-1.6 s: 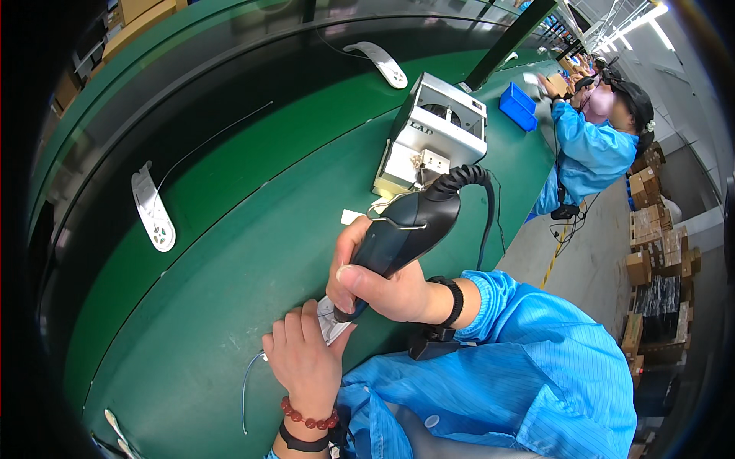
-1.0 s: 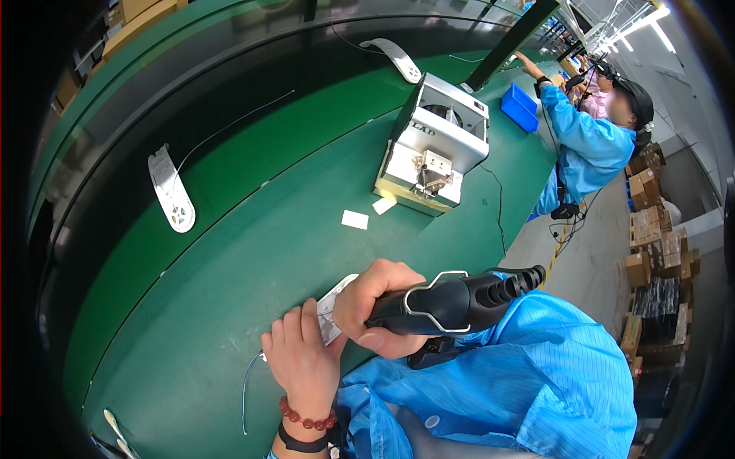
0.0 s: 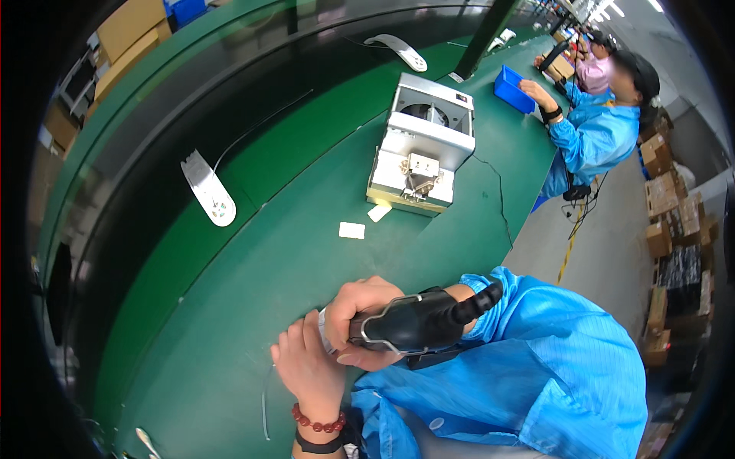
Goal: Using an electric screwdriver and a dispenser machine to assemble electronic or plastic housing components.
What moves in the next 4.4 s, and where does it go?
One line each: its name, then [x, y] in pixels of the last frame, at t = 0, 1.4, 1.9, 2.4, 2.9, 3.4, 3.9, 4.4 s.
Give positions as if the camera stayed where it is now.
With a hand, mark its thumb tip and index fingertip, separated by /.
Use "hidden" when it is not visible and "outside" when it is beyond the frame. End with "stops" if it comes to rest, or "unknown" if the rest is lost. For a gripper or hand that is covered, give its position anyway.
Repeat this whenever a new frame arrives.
black electric screwdriver: [408, 324] [377, 314] [501, 140] [492, 134] [476, 130] [480, 224] [419, 243] [407, 241]
white curved plastic housing with wire: [325, 330] [370, 88] stops
white curved plastic housing with wire: hidden [223, 312] [319, 344] [322, 336] [341, 324] [359, 314] stops
left hand: [335, 339]/[313, 316] [233, 302]/[206, 249] [332, 357]/[303, 313] [326, 348]/[305, 316] [348, 340]/[328, 308] [373, 331]/[331, 309] stops
right hand: [339, 357]/[341, 332] [361, 351]/[361, 327] [451, 141]/[462, 135] [440, 135]/[448, 137] [427, 136]/[439, 138] [410, 254]/[413, 230] [353, 283]/[366, 269] [345, 277]/[354, 261]

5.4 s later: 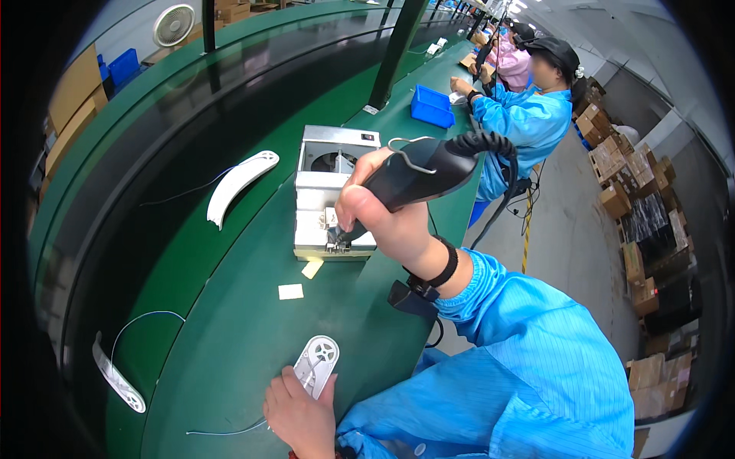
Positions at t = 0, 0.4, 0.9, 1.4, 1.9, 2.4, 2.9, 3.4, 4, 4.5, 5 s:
black electric screwdriver: [408, 178] [402, 181] [398, 177] [394, 177] [401, 359] [388, 373] [388, 387] [398, 405] [447, 354] [417, 199] [412, 194]
white curved plastic housing with wire: hidden hidden [314, 373] [315, 377] [310, 386] [309, 400] stops
right hand: [349, 192]/[358, 181] [344, 193]/[353, 183] [339, 193]/[348, 184] [334, 194]/[345, 192] [348, 407]/[341, 380] [337, 422]/[335, 406] [336, 435]/[331, 414] [340, 447]/[335, 425] [372, 406]/[371, 379] [347, 216]/[354, 209] [345, 211]/[350, 200]

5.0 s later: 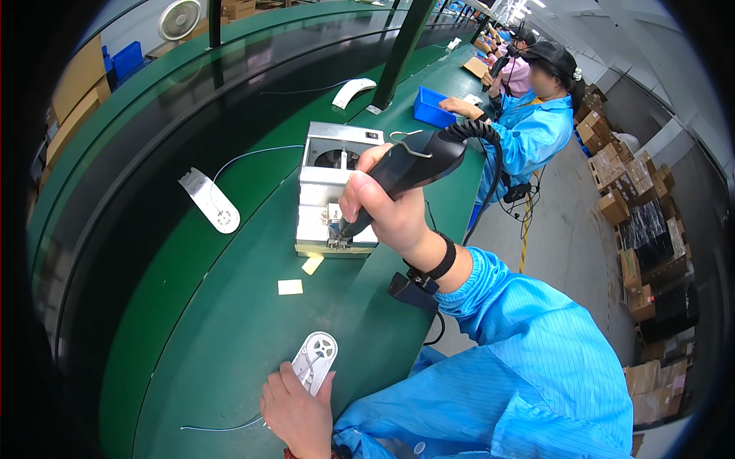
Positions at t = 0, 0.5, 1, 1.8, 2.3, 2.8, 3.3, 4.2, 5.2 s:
black electric screwdriver: [405, 169] [384, 188] [368, 361] [356, 359] [336, 369] [343, 384] [367, 345] [326, 261] [300, 259]
white curved plastic housing with wire: [312, 365] [310, 366] [296, 371] [291, 373] [306, 355] [323, 337] [303, 371] [305, 364] [309, 357]
left hand: [328, 380]/[286, 366] [331, 380]/[286, 367] [319, 381]/[284, 369] [305, 381]/[288, 372] [304, 384]/[294, 378] [313, 381]/[297, 379] [320, 377]/[295, 362] [328, 375]/[285, 365] [322, 380]/[280, 367]
right hand: [354, 179]/[358, 172] [335, 208]/[341, 201] [319, 408]/[311, 377] [306, 402]/[302, 380] [301, 410]/[299, 385] [314, 424]/[305, 396] [332, 391]/[323, 370] [294, 280]/[283, 271] [267, 278]/[272, 284]

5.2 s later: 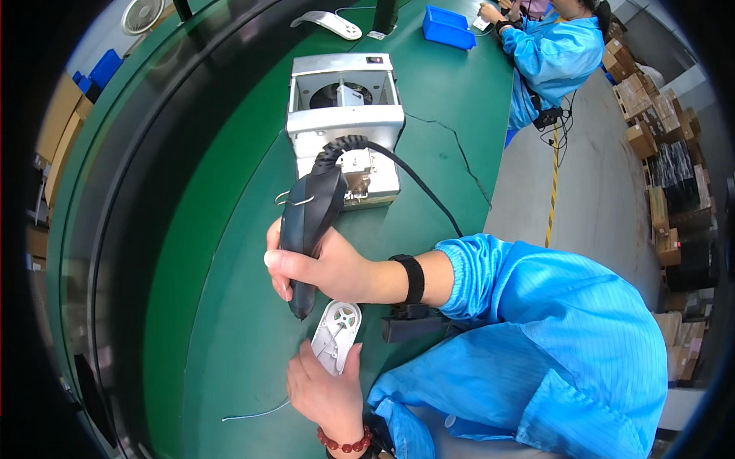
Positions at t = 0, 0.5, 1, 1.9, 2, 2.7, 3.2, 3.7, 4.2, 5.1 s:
black electric screwdriver: [308, 224] [321, 264] [316, 213] [320, 214] [319, 216] [366, 225] [344, 269] [341, 283] [357, 262] [434, 114]
white curved plastic housing with wire: [334, 340] [342, 348] [331, 347] [338, 354] [337, 355] [228, 360] [176, 264] stops
white curved plastic housing with wire: outside outside outside outside outside outside outside [146, 427] [217, 406] [319, 374]
left hand: [354, 349]/[307, 343] [332, 361]/[309, 364] [308, 359]/[299, 357] [360, 362]/[305, 356] [359, 362]/[306, 356] [261, 357]/[208, 359] [156, 290]/[134, 281] [158, 413]/[151, 410] [263, 448]/[246, 430] [331, 380]/[289, 353]
right hand: [270, 257]/[279, 261] [286, 304]/[289, 298] [272, 253]/[294, 282] [274, 257]/[291, 270] [274, 258]/[291, 270] [315, 254]/[317, 248] [306, 310]/[305, 282] [304, 328]/[302, 301] [302, 317]/[313, 299] [351, 145]/[370, 133]

